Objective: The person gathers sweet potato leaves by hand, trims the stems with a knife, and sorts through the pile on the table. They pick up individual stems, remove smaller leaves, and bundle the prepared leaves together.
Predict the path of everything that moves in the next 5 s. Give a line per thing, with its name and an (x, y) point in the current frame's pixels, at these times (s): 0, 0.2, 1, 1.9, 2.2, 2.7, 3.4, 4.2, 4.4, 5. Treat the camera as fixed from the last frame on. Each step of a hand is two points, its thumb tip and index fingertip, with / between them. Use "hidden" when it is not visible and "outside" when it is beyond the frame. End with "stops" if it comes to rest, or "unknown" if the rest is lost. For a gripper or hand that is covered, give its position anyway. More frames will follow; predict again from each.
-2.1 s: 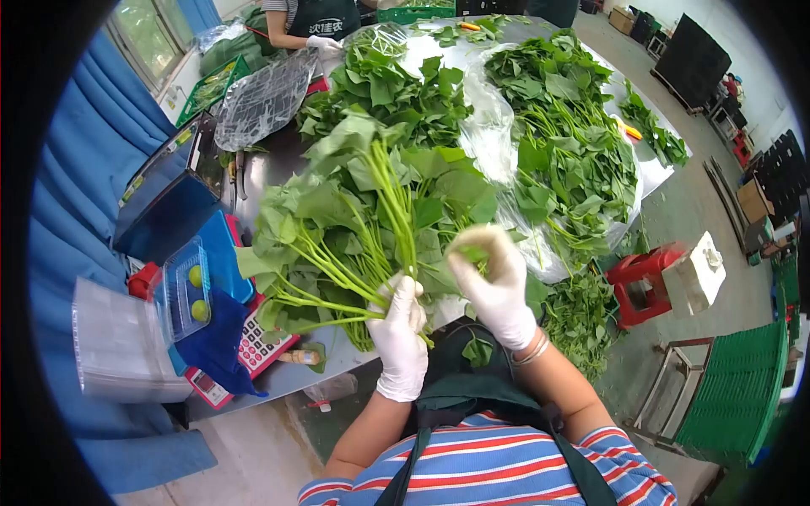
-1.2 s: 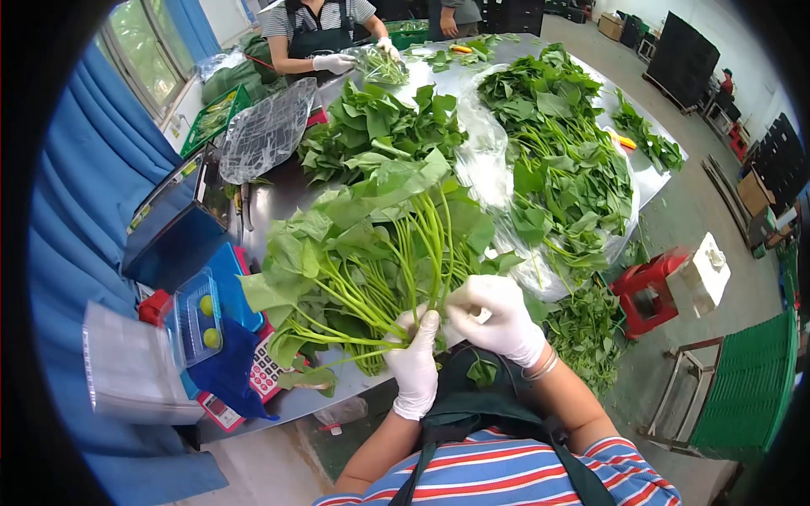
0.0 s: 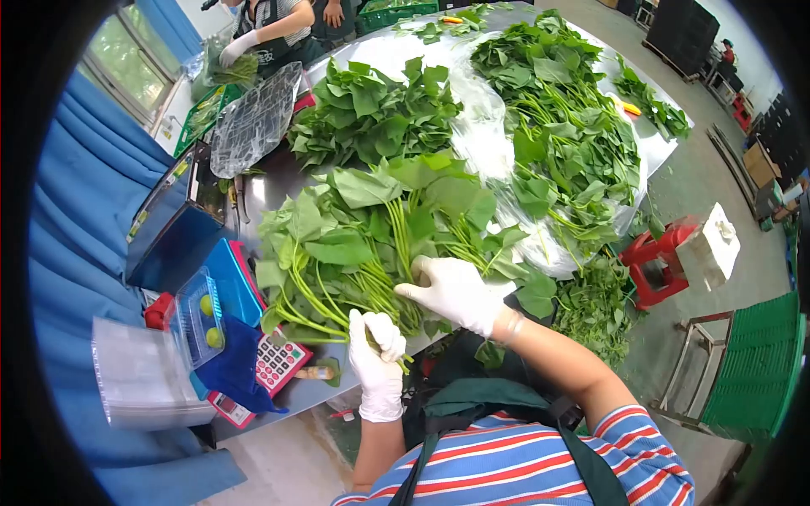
bunch of sweet potato leaves: (316, 278) (299, 283) (312, 248) (344, 235) (344, 241) (352, 232) (347, 247) (371, 274) (381, 274) (419, 262)
long-stemmed leafy sprig: (400, 221) (401, 205) (447, 158) hidden hidden hidden hidden hidden hidden hidden
broad-leaved sprig: hidden hidden hidden hidden hidden hidden (542, 205) (415, 245) (424, 244) hidden
left hand: (351, 311)/(374, 338) (348, 312)/(377, 319) (387, 269)/(395, 255) (441, 282)/(434, 265) (430, 273)/(426, 257) (446, 285)/(447, 274) (408, 284)/(429, 278) (455, 321)/(462, 332) (460, 327)/(466, 338) (465, 354)/(462, 355)
right hand: (410, 286)/(424, 281) (420, 278)/(433, 274) (472, 251)/(452, 264) (444, 294)/(440, 296) (455, 284)/(452, 278) (505, 247)/(478, 234) (522, 253)/(503, 270) (439, 297)/(430, 289) (441, 306)/(427, 304) (404, 329)/(410, 324)

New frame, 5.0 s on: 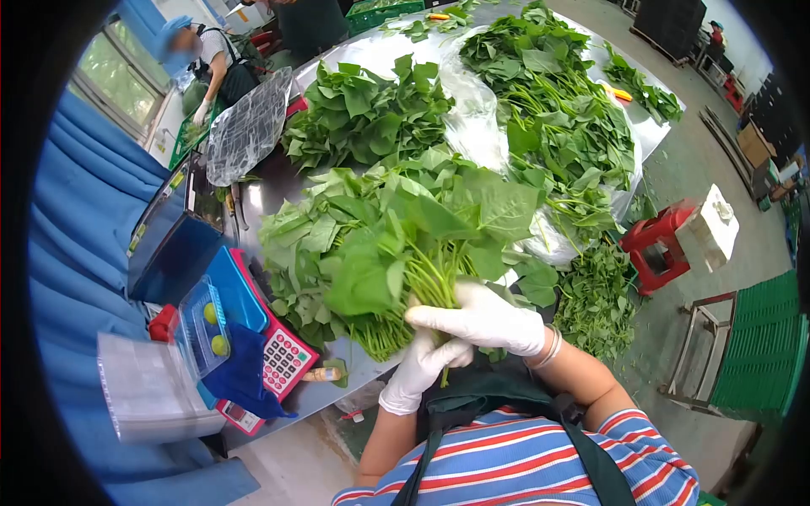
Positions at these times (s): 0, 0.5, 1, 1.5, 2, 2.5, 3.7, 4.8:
bunch of sweet potato leaves: (420, 256) (318, 274) (306, 277) (304, 274) (317, 272) (353, 266) (366, 237) (334, 249)
curved leafy sprig: hidden (435, 210) (435, 210) (435, 210) (458, 199) (466, 176) (399, 200) hidden
pointed green leaf: hidden hidden hidden hidden hidden (513, 175) (531, 274) (532, 298)
left hand: (472, 345)/(468, 346) (366, 320)/(364, 337) (359, 307)/(368, 320) (374, 301)/(382, 306) (381, 294)/(388, 293) (446, 296)/(434, 282) (423, 265)/(428, 263) (373, 265)/(378, 262)
right hand: (409, 322)/(414, 318) (428, 275)/(440, 273) (478, 232)/(467, 238) (429, 255)/(435, 253) (446, 254)/(455, 254) (462, 262)/(462, 257) (464, 291)/(458, 276) (456, 289)/(454, 286)

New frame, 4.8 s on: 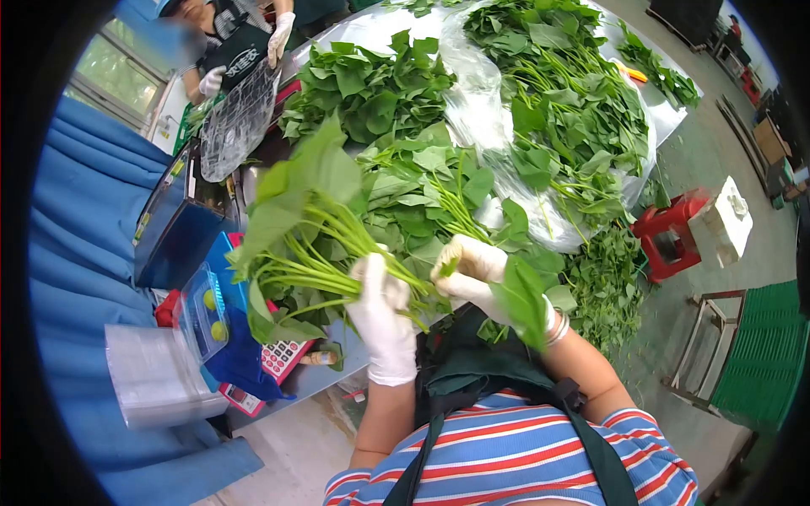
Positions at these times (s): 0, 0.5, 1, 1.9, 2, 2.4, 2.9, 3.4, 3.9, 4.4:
bunch of sweet potato leaves: (316, 240) (297, 248) (301, 252) (297, 259) (302, 259) (311, 253) (305, 247) (320, 248) (321, 257) (320, 264)
curved leafy sprig: hidden hidden (317, 230) (345, 174) (349, 175) hidden hidden hidden hidden hidden
pointed green leaf: (523, 297) (442, 234) hidden hidden hidden hidden hidden hidden hidden hidden
large leaf on thin stalk: hidden hidden hidden (270, 330) (274, 330) (293, 338) (253, 296) (261, 311) (357, 322) (478, 337)
left hand: (356, 256)/(363, 252) (370, 279)/(372, 270) (371, 273)/(374, 262) (356, 274)/(384, 257) (359, 275)/(380, 243) (377, 278)/(396, 247) (368, 271)/(391, 268) (390, 281)/(405, 288) (413, 305)/(397, 293) (347, 309)/(380, 314)
right hand: (441, 284)/(440, 280) (474, 276)/(460, 221) (422, 270)/(417, 271) (425, 276)/(413, 271) (420, 277)/(411, 266) (413, 300)/(405, 283) (467, 335)/(459, 303) (617, 254)/(617, 243) (369, 325)/(368, 307) (401, 351)/(398, 357)

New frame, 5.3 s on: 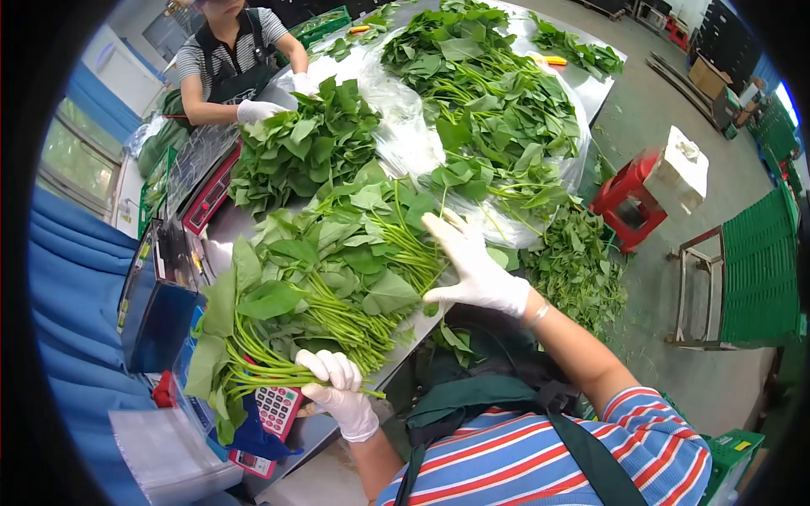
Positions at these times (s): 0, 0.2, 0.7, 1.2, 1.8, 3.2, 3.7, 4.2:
bunch of sweet potato leaves: (251, 342) (254, 345) (270, 319) (297, 313) (309, 326) (306, 355) (259, 404) (255, 372)
small leafy stem scrap: (453, 342) (453, 342) (467, 308) hidden hidden hidden hidden hidden
left hand: (306, 396)/(322, 372) (315, 393)/(330, 378) (319, 362)/(340, 365) (345, 341)/(358, 358) (359, 349)/(369, 367) (363, 371)/(380, 389) (301, 398)/(324, 411) (301, 362)/(316, 345)
right hand: (432, 289)/(435, 220) (449, 295)/(443, 222) (501, 280)/(499, 270) (528, 286)/(532, 277) (473, 328)/(474, 320) (519, 279)/(505, 287) (471, 274)/(465, 275) (353, 314)/(349, 301)

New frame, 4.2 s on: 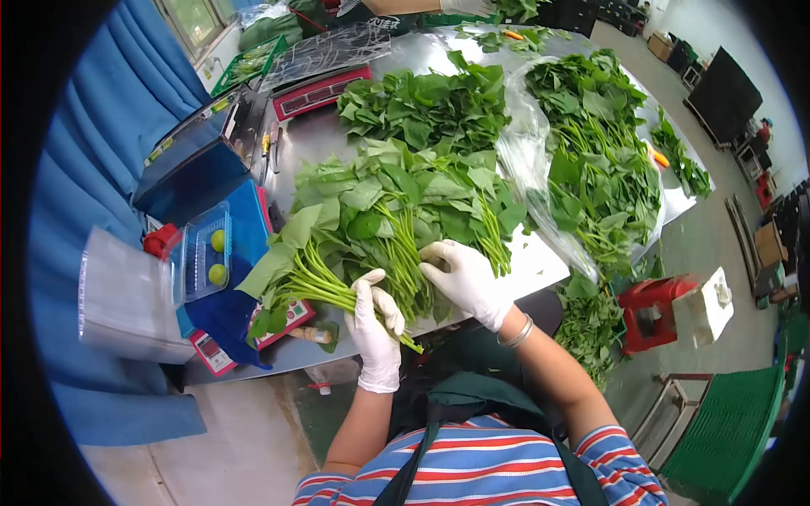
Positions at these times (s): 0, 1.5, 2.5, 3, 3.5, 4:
bunch of sweet potato leaves: (301, 268) (277, 280) (287, 269) (289, 263) (292, 265) (303, 255)
thin leafy sprig: hidden (358, 217) (410, 197) (460, 205) (429, 174) (590, 188)
left hand: (357, 283)/(379, 275) (326, 290)/(349, 290) (336, 279)/(353, 282) (340, 274)/(359, 279) (345, 284)/(362, 289) (365, 274)/(377, 274)
right hand: (425, 267)/(427, 254) (415, 269)/(434, 228) (417, 239)/(428, 229) (481, 237)/(476, 228) (442, 227)/(451, 198) (610, 237)/(603, 227)

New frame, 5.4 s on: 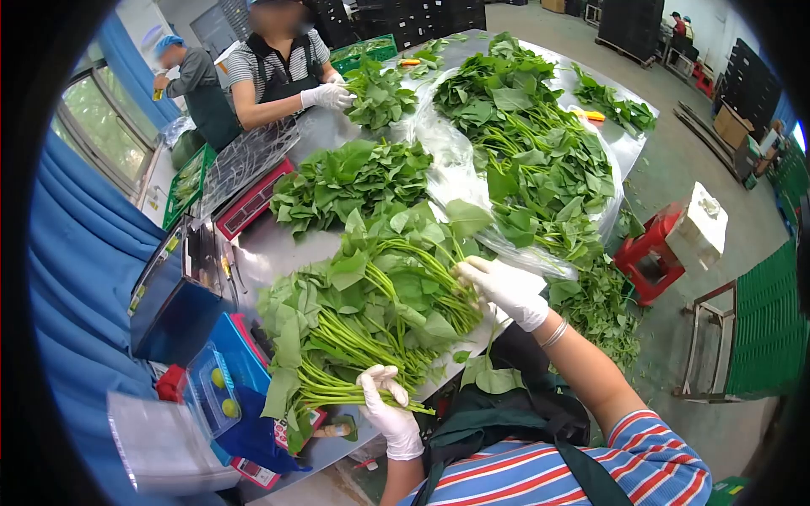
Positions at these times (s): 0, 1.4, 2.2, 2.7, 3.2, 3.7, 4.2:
bunch of sweet potato leaves: (306, 373) (329, 329) (317, 318) (284, 325) (328, 328) (303, 344) (298, 358)
leafy sweet potato stem: (411, 250) (384, 270) (349, 280) (333, 268) (392, 273) hidden hidden
left hand: (358, 378)/(377, 371) (421, 321)/(410, 308) (390, 316)/(378, 309) (368, 329)/(352, 322) (429, 338)/(410, 329) (331, 356)/(358, 351) (343, 356)/(362, 348)
right hand: (466, 261)/(460, 276) (438, 333)/(433, 316) (545, 267)/(528, 296) (562, 272)/(552, 299) (449, 377)/(437, 353) (514, 277)/(478, 274) (389, 335)/(411, 326)

